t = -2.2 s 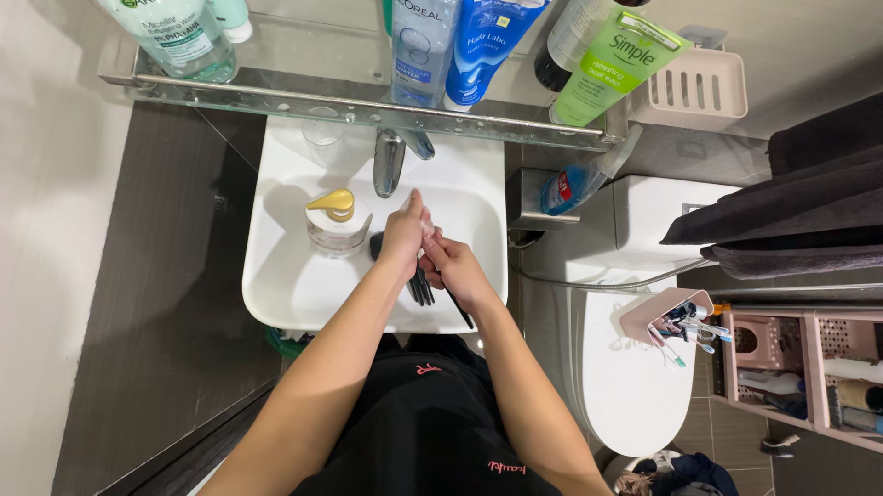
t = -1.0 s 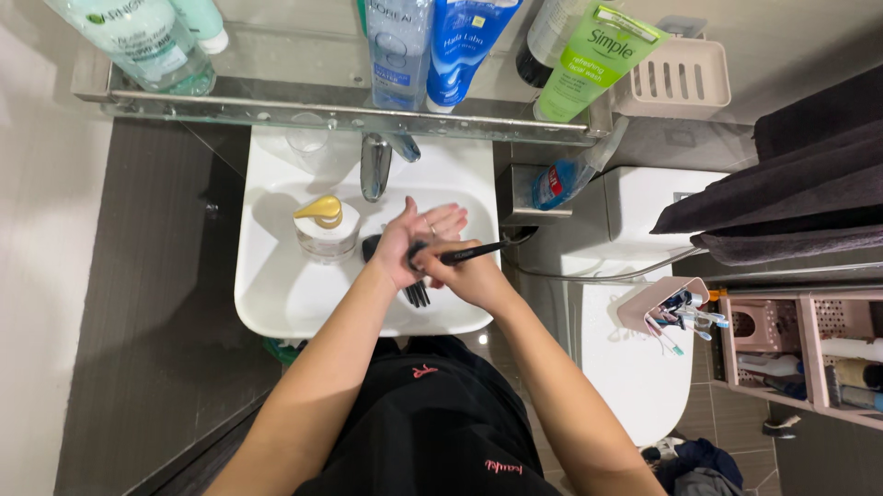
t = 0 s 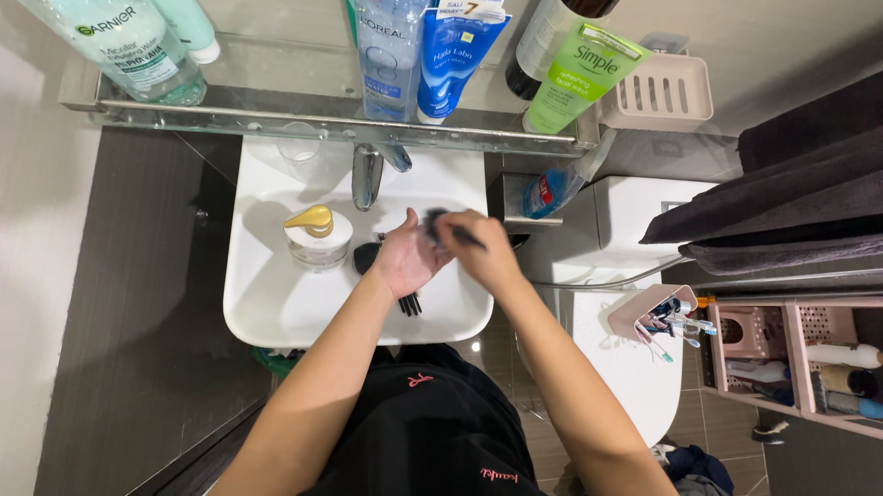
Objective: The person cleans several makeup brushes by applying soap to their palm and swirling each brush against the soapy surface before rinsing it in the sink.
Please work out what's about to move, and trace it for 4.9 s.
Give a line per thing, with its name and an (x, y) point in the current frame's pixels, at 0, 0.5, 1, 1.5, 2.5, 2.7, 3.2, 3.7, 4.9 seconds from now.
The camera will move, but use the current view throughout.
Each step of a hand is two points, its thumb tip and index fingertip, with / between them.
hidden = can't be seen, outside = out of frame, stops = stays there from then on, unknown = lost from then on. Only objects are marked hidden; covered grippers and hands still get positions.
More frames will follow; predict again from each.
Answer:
large black-handled makeup brush: (457, 233) (457, 233) (449, 232) (446, 233) (450, 245) (466, 230) (482, 246) (480, 257) (493, 248)
left hand: (408, 203)/(449, 214) (408, 207)/(451, 214) (405, 216)/(445, 220) (405, 222)/(441, 232) (399, 219)/(444, 230) (419, 219)/(439, 213) (443, 229)/(446, 227) (429, 218)/(435, 228) (432, 212)/(430, 202)
right hand: (442, 229)/(439, 218) (444, 232)/(444, 231) (438, 233)/(438, 235) (434, 245)/(434, 249) (422, 258)/(421, 252) (446, 226)/(445, 235) (469, 230)/(458, 235) (456, 242)/(447, 235) (479, 238)/(473, 232)

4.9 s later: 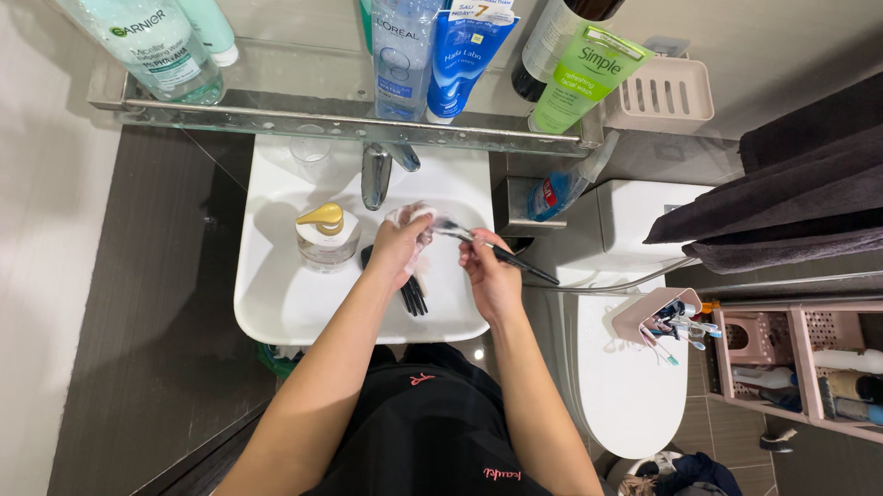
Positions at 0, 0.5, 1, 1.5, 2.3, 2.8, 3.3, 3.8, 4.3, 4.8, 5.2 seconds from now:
large black-handled makeup brush: (493, 249) (455, 235) (447, 249) (440, 257) (425, 262) (422, 254) (413, 266) (376, 268) (375, 282) (414, 247) (433, 253)
smaller black makeup brush with silver ferrule: hidden hidden hidden hidden hidden hidden hidden (412, 269) (429, 264) (431, 265) (441, 263)
left hand: (433, 214)/(431, 204) (427, 213)/(430, 211) (438, 246)/(445, 254) (427, 263)/(421, 278) (433, 268)/(424, 274) (423, 239)/(419, 265) (433, 255)/(438, 261) (390, 245)/(398, 247) (392, 241)/(397, 238) (432, 226)/(433, 217) (429, 233)/(442, 226)
right hand: (479, 239)/(473, 233) (468, 243)/(462, 233) (455, 236)/(442, 230) (486, 222)/(475, 221) (473, 212)/(467, 235) (463, 221)/(451, 225) (447, 241)/(440, 230) (413, 277)/(418, 266) (426, 269)/(431, 265) (416, 258)/(410, 257) (427, 260)/(423, 254)

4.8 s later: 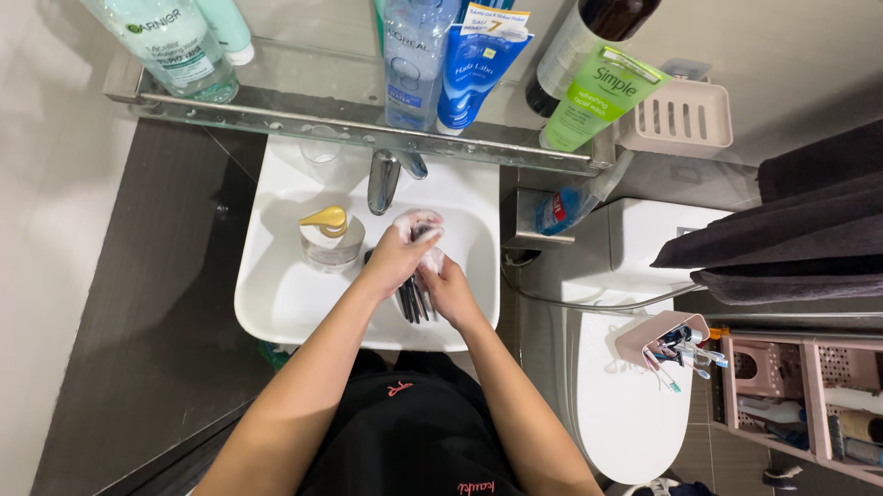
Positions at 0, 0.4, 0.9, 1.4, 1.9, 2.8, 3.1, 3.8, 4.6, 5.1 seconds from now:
large black-handled makeup brush: (419, 254) (438, 261) (478, 275) (464, 283) (461, 278) (472, 272) (475, 267) (468, 267) stops
smaller black makeup brush with silver ferrule: (436, 271) (446, 270) (474, 274) (464, 283) (457, 278) (470, 274) (472, 268) (466, 266) stops
left hand: (439, 234)/(441, 225) (436, 240)/(449, 234) (416, 217)/(456, 227) (421, 228)/(437, 231) (384, 220)/(436, 232) (398, 230)/(443, 251) (397, 224)/(444, 246) (438, 246)/(442, 237) (455, 259)/(449, 255) (429, 226)/(437, 232)
right hand: (421, 264)/(415, 262) (432, 267)/(428, 261) (456, 272)/(457, 263) (449, 279)/(447, 274) (450, 273)/(449, 265) (459, 277)/(460, 277) (463, 274)/(464, 274) (451, 267)/(461, 255) (461, 266)/(461, 254) (457, 263)/(458, 245)

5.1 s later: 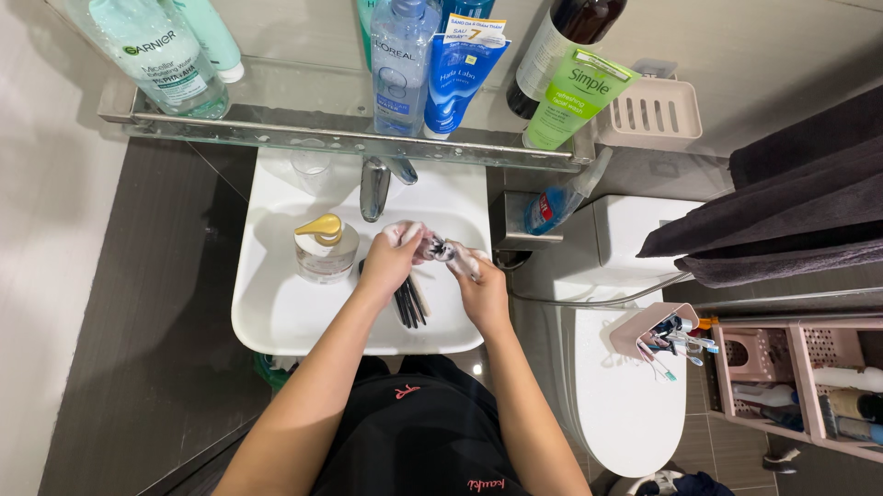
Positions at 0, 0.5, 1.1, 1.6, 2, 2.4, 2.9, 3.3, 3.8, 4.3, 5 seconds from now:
large black-handled makeup brush: (461, 263) (462, 265) (451, 269) (426, 244) (424, 252) (429, 255) (436, 255) (439, 257) (469, 241) (454, 264) (447, 273)
smaller black makeup brush with silver ferrule: (461, 263) (464, 265) (456, 268) (456, 266) (459, 262) (463, 262) (466, 258) (468, 256) (469, 243) (454, 264) (447, 273)
left hand: (421, 229)/(429, 236) (453, 273)/(457, 233) (447, 250)/(434, 251) (427, 222)/(436, 225) (434, 252)/(439, 246) (437, 261)/(446, 257) (439, 262)/(447, 254) (439, 256)/(447, 246) (406, 220)/(416, 223) (405, 203)/(441, 208) (375, 203)/(443, 216)
right hand: (451, 265)/(451, 246) (455, 265)/(454, 245) (443, 266)/(439, 261) (445, 259)/(442, 251) (451, 259)/(447, 257) (459, 255)/(456, 271) (462, 254)/(464, 269) (461, 253)/(457, 267) (464, 246)/(465, 248) (432, 263)/(441, 260) (442, 272)/(455, 274)

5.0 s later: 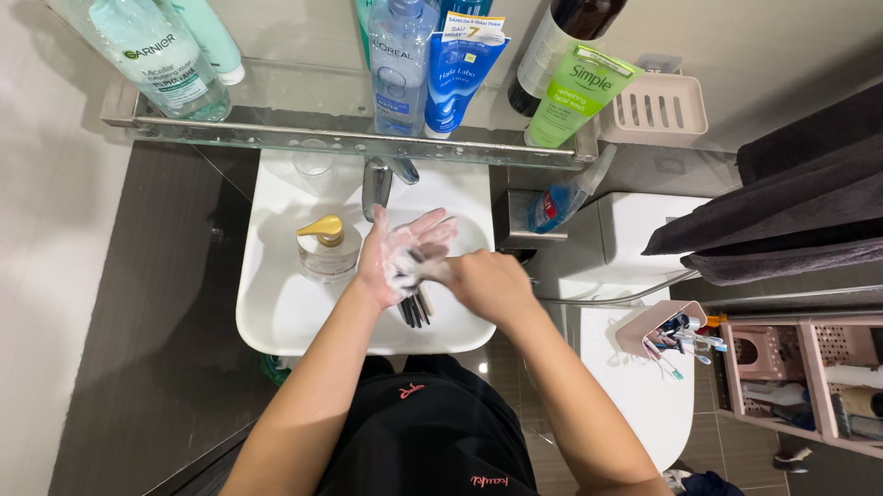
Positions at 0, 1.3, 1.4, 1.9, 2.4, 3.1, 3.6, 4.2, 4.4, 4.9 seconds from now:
large black-handled makeup brush: (448, 273) (400, 273) (379, 278) (371, 279) (445, 286) (430, 269) stops
smaller black makeup brush with silver ferrule: (448, 273) (400, 273) (382, 277) (375, 275) (475, 263) (381, 274) (279, 321) (281, 314) (280, 302) (356, 311)
left hand: (375, 203)/(443, 216) (425, 269)/(434, 260) (403, 265)/(405, 261) (384, 267)/(386, 256) (430, 243)/(435, 250) (276, 240)/(277, 237) (282, 259)/(290, 249) (293, 260)/(298, 249) (271, 261)/(279, 248) (367, 274)/(375, 266)
right hand: (443, 271)/(457, 273) (423, 278)/(415, 293) (418, 286)/(418, 294) (404, 284)/(411, 283) (472, 270)/(466, 269) (387, 278)/(376, 285) (327, 254)/(305, 229) (340, 238)/(327, 219) (414, 247)/(410, 245) (405, 288)/(412, 287)

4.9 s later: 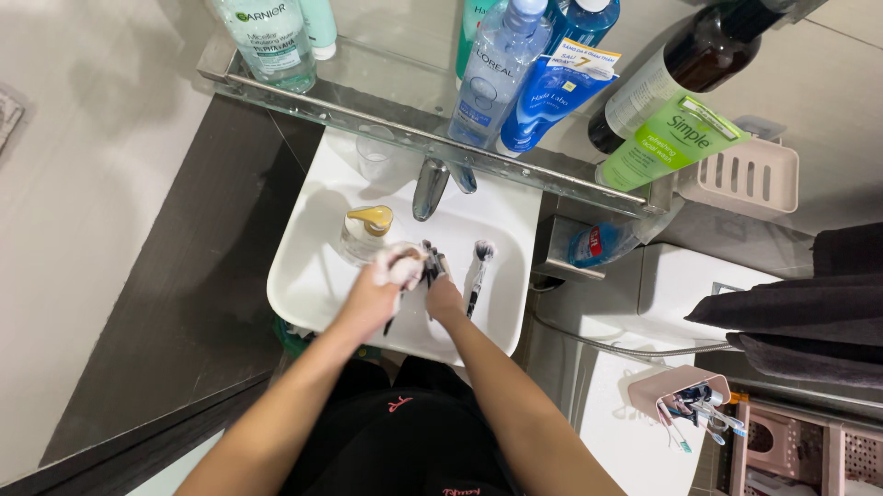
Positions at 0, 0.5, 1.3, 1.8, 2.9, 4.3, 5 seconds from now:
smaller black makeup brush with silver ferrule: (396, 298) (441, 298) (460, 271) (466, 272) (466, 269) (468, 267) (473, 272)
bunch of thin black makeup brushes: (433, 274) (467, 293) (488, 285) (499, 281) (498, 301) (499, 303) (504, 287)
left hand: (415, 265)/(423, 258) (465, 257)/(453, 248) (486, 240)/(496, 248) (482, 248)/(500, 247) (478, 222)/(481, 238) (484, 225)/(488, 247) (481, 233)/(496, 246)
right hand: (434, 282)/(440, 282) (462, 286)/(467, 266) (484, 270)/(472, 285) (494, 273)/(482, 289) (488, 269)/(477, 271) (481, 270)/(476, 286) (480, 275)/(474, 278)

